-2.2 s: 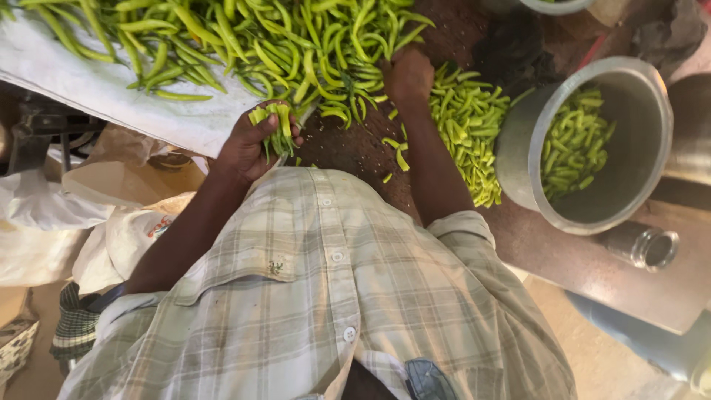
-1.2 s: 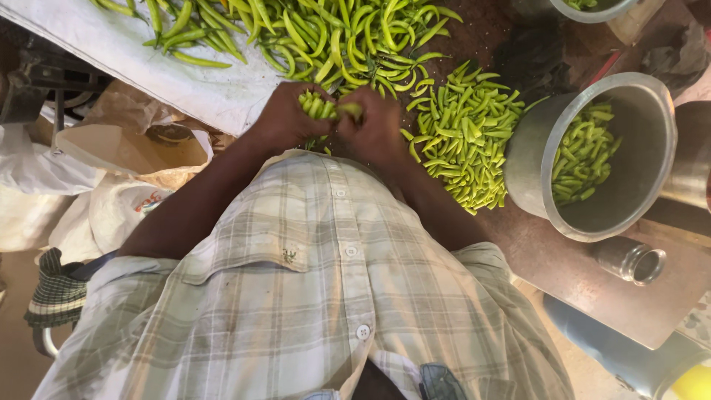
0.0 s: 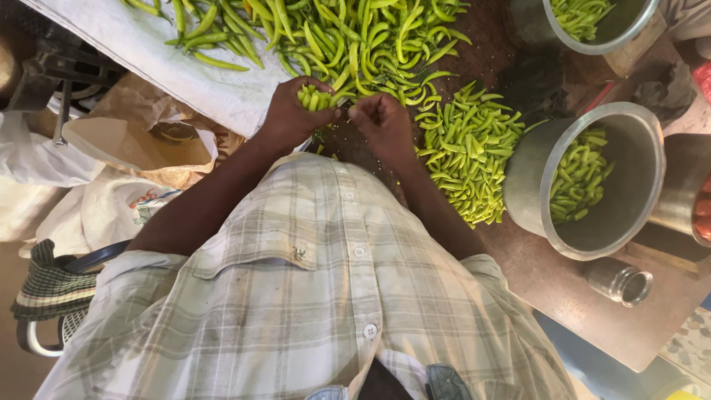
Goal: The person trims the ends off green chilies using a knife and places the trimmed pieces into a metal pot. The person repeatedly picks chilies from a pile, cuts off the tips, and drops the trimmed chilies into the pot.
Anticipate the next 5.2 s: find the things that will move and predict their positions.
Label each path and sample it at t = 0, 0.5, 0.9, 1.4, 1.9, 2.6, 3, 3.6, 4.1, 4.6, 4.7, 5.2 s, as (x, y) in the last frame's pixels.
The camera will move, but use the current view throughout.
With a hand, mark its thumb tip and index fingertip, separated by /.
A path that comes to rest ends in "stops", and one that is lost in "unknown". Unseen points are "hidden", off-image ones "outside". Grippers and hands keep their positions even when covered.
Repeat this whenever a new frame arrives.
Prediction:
bunch of green chili stem ends: (317, 102) (301, 115) (273, 97) (312, 97) (305, 113) (264, 112) (313, 95) (315, 115) (274, 115) (266, 114) (279, 111) (317, 118)
long green chili: hidden hidden hidden hidden hidden hidden hidden hidden hidden (386, 44) (366, 80) (346, 96)
left hand: (338, 114)/(328, 97) (306, 133)/(304, 112) (290, 93)/(283, 77) (333, 107)/(324, 87) (318, 129)/(313, 108) (265, 106)/(267, 91) (330, 97)/(326, 80) (331, 125)/(329, 104) (282, 108)/(281, 95) (273, 110)/(270, 91) (294, 113)/(289, 94) (332, 128)/(332, 104)
right hand: (351, 108)/(358, 106) (372, 147)/(363, 136) (363, 51)/(374, 54) (346, 102)/(346, 102) (344, 110)/(345, 110) (377, 47)/(380, 44) (332, 110)/(342, 113) (339, 115)/(340, 110) (361, 80)/(354, 64) (391, 14)/(402, 14) (376, 54)/(381, 51) (337, 102)/(345, 110)

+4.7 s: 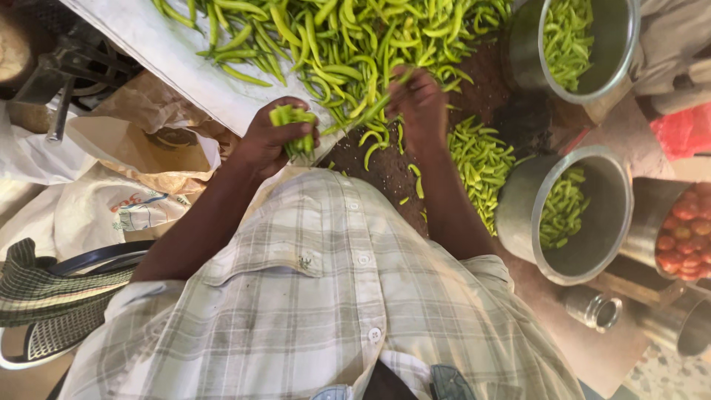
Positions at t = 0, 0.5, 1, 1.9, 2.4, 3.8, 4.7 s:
bunch of green chili stem ends: (293, 126) (327, 135) (325, 140) (280, 140) (265, 125) hidden hidden
long green chili: (378, 104) (357, 118) (352, 132) hidden hidden hidden hidden
left hand: (307, 129)/(304, 110) (341, 146)/(343, 124) (339, 150)/(341, 130) (294, 139)/(290, 121) (275, 119)/(273, 104) (364, 125)/(364, 119) (326, 152)/(332, 145)
right hand: (390, 82)/(393, 80) (348, 122)/(355, 130) (345, 144)/(350, 136) (365, 80)/(374, 77) (361, 110)/(359, 119) (377, 156)/(368, 156) (336, 146)/(339, 140)

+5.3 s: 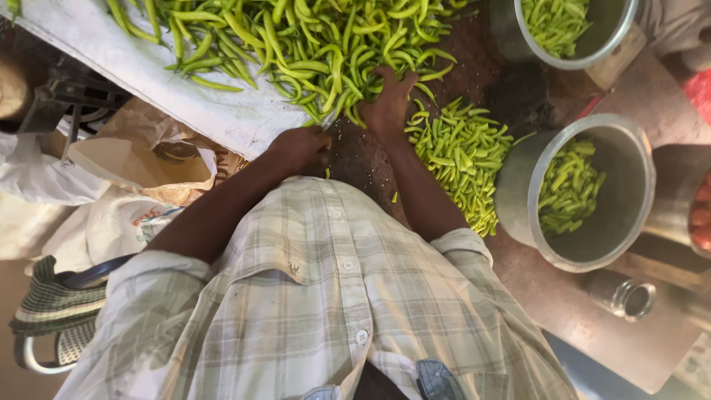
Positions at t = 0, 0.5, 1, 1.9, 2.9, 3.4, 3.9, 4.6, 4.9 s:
heap of whole green chilies: (322, 44) (321, 30) outside (348, 23) (348, 63) stops
left hand: (329, 159)/(327, 146) (302, 120)/(318, 94) (199, 24)/(200, 20) outside (280, 95)/(282, 89) (259, 114)/(259, 107) (312, 114)/(314, 101) (327, 133)/(335, 139) (323, 135)/(324, 132)
right hand: (358, 104)/(379, 59) (353, 20)/outside (315, 80)/(279, 32) (384, 22)/outside (403, 109)/(404, 96) (362, 71)/(365, 71) (372, 104)/(371, 104) (340, 124)/(337, 114) (336, 132)/(341, 123)

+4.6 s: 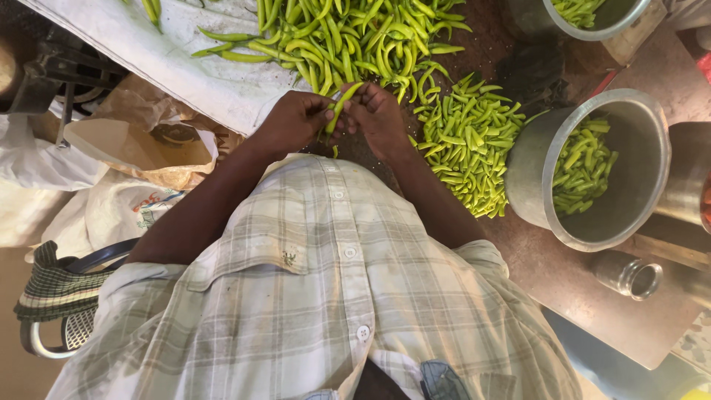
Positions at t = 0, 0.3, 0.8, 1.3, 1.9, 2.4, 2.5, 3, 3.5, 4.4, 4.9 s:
bunch of green chili stem ends: hidden hidden (292, 109) (292, 99) (316, 106) (321, 110) (320, 110) (302, 114) (276, 109) (306, 114) (269, 105)
curved green chili: hidden hidden hidden (373, 103) (338, 108) (341, 104) (339, 107) (369, 120) hidden hidden hidden
left hand: (333, 113)/(341, 118) (329, 115)/(329, 112) (296, 99)/(302, 99) (298, 92)/(302, 88) (325, 107)/(332, 108) (330, 109)/(338, 112) (331, 110)/(340, 114) (307, 110)/(314, 112) (291, 107)/(291, 101) (314, 119)/(314, 123) (280, 99)/(282, 98)
right hand: (346, 103)/(343, 92) (342, 111)/(347, 102) (355, 70)/(359, 74) (371, 90)/(366, 95) (345, 110)/(337, 101) (346, 104)/(345, 100) (344, 103)/(342, 101) (364, 94)/(361, 99) (356, 69)/(357, 68) (334, 112)/(333, 103) (338, 49)/(343, 44)

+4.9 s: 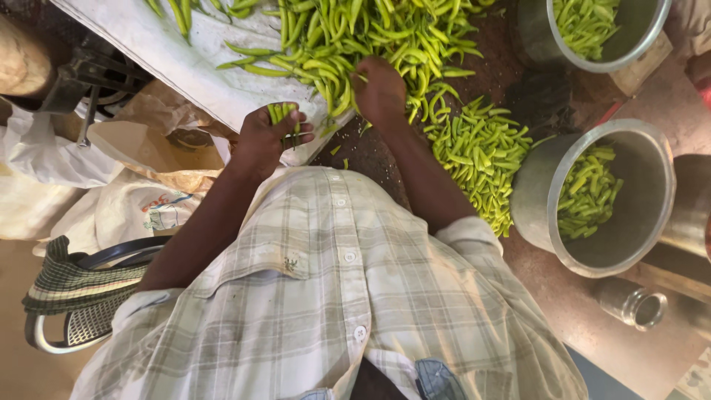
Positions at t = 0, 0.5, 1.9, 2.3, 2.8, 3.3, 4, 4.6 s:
bunch of green chili stem ends: (283, 116) (319, 118) (286, 127) (283, 127) (290, 118) (319, 120) (318, 134) (273, 135)
slender green chili: (362, 79) (334, 132) hidden hidden hidden hidden hidden hidden
slender green chili: hidden hidden hidden hidden (425, 67) (336, 129) hidden hidden
left hand: (295, 111)/(297, 110) (327, 120)/(329, 124) (304, 122)/(303, 119) (298, 119)/(302, 117) (306, 117)/(308, 111) (333, 126)/(337, 128) (324, 143)/(327, 146) (283, 131)/(290, 132)
right hand: (353, 66)/(358, 61) (340, 116)/(343, 123) (363, 74)/(373, 63) (414, 62)/(423, 44) (411, 67)/(420, 59) (341, 99)/(346, 108) (327, 139)/(329, 128) (433, 155)/(445, 135)

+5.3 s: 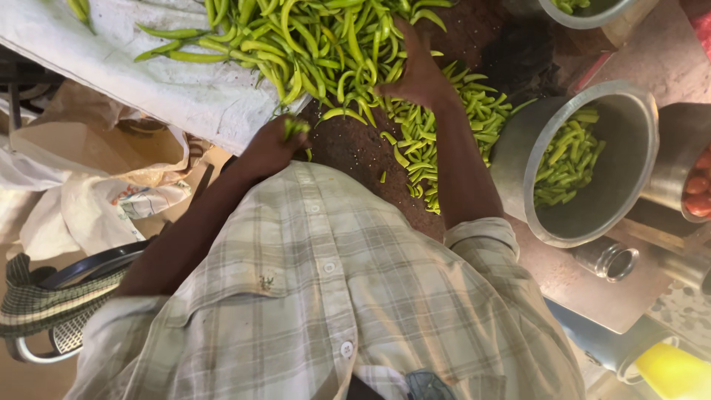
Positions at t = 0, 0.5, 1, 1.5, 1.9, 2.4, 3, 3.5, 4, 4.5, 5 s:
bunch of green chili stem ends: (294, 130) (332, 74) (249, 48) (131, 9) (245, 24) (181, 18) (262, 47) (279, 29) (222, 98) (249, 110) (267, 93)
heap of whole green chilies: (317, 47) (318, 20) (312, 13) (307, 5) (321, 6) (300, 20) outside outside outside stops
light green chili: hidden hidden hidden hidden hidden hidden hidden hidden hidden (300, 66) (282, 85)
left hand: (305, 132)/(305, 129) (346, 71)/(344, 62) unknown
right hand: (374, 95)/(392, 15) (355, 91)/(373, 34) unknown

